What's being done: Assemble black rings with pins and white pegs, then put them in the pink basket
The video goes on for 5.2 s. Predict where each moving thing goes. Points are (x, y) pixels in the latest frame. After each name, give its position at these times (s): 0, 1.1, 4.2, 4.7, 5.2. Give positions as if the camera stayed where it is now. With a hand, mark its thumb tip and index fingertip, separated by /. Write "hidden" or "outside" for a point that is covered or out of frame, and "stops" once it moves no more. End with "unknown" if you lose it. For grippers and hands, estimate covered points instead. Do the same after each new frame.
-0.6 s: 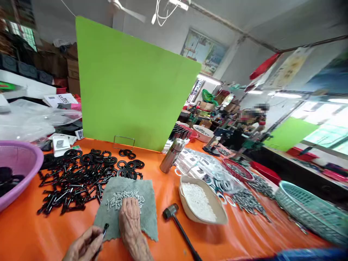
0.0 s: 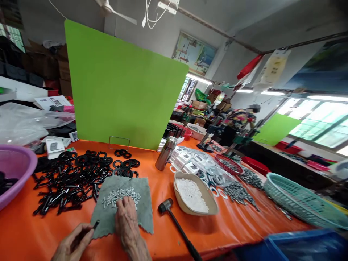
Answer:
black pin: (95, 226) (89, 260) hidden hidden hidden
black ring: hidden hidden (101, 158) (99, 235) (107, 241)
left hand: (99, 232)/(97, 231) (92, 251)/outside (99, 158)/(101, 160) (87, 248)/(102, 229) (110, 254)/(114, 228)
right hand: (120, 208)/(116, 206) (100, 251)/(105, 247) unknown

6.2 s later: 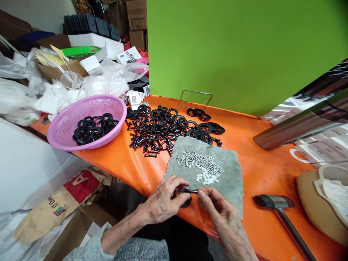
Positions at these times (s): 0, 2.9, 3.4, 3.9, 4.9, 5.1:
black pin: (190, 191) (180, 192) (178, 187) (178, 187) (176, 189) (175, 187)
black ring: (184, 199) (183, 198) (179, 192) (180, 193) (177, 193) (176, 193)
left hand: (188, 198)/(190, 189) (178, 193)/(182, 196) (176, 187)/(176, 190) (176, 188)/(178, 189) (176, 187)/(177, 188) (173, 189)/(176, 189)

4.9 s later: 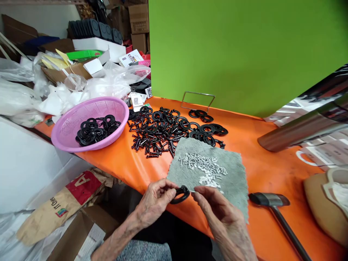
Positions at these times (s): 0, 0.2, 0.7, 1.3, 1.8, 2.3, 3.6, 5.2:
black pin: (179, 191) (178, 189) (173, 191) (175, 186) (174, 190) (172, 195) (171, 196) (170, 202)
black ring: (179, 195) (179, 195) (175, 193) (175, 191) (176, 194) (172, 200) (172, 202) (168, 209)
small silver peg: (192, 192) (187, 191) (183, 191) hidden hidden hidden (178, 197) hidden
left hand: (179, 189)/(179, 190) (176, 191)/(178, 191) (173, 193)/(179, 193) (172, 187)/(174, 187) (172, 193)/(175, 196) (171, 198)/(174, 199) (171, 197)/(172, 199) (172, 221)/(176, 205)
right hand: (194, 195)/(193, 191) (191, 195)/(189, 195) (187, 197)/(185, 195) (189, 192)/(190, 179) (175, 203)/(177, 183) (181, 206)/(180, 190) (182, 203)/(180, 203) (176, 210)/(175, 205)

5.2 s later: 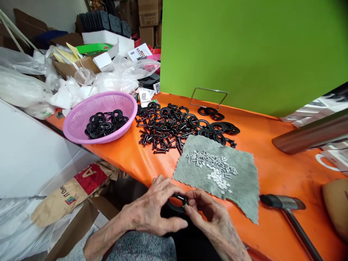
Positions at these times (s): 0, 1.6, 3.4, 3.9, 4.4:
black pin: (179, 197) (188, 195) (184, 193) hidden hidden
black ring: (177, 204) (186, 197) (183, 196) (108, 118) hidden
black mallet: (293, 220) hidden hidden hidden (326, 234)
left hand: (182, 215)/(186, 200) (190, 200)/(194, 197) (189, 196)/(191, 192) (109, 115)/(108, 113) (162, 156)/(164, 155)

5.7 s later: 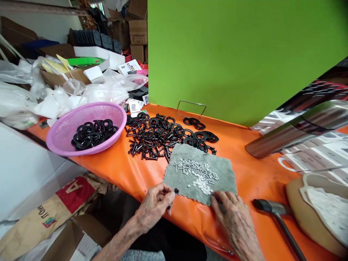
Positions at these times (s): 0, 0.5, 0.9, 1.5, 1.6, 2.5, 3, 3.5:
black pin: (173, 199) (174, 200) (165, 193) (167, 194) (168, 194) (170, 195) (172, 197) (178, 204)
left hand: (177, 192)/(173, 198) (178, 195)/(175, 200) (168, 188)/(167, 193) (170, 190)/(169, 194) (170, 190)/(169, 194) (172, 189)/(170, 196) (177, 198)/(173, 199) (182, 203)/(180, 208)
right hand: (211, 197)/(210, 198) (227, 199)/(221, 196) unknown

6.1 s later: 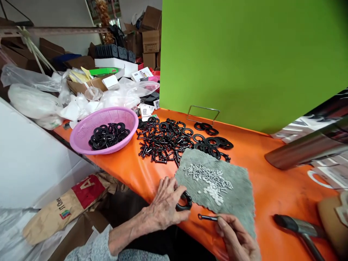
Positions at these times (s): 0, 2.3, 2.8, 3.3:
black mallet: (309, 244) hidden hidden (296, 239)
black pin: (208, 217) (185, 203) (184, 202) (187, 201)
left hand: (185, 211)/(185, 196) (185, 203)/(186, 209) (185, 203)/(184, 210) (184, 202)/(187, 206)

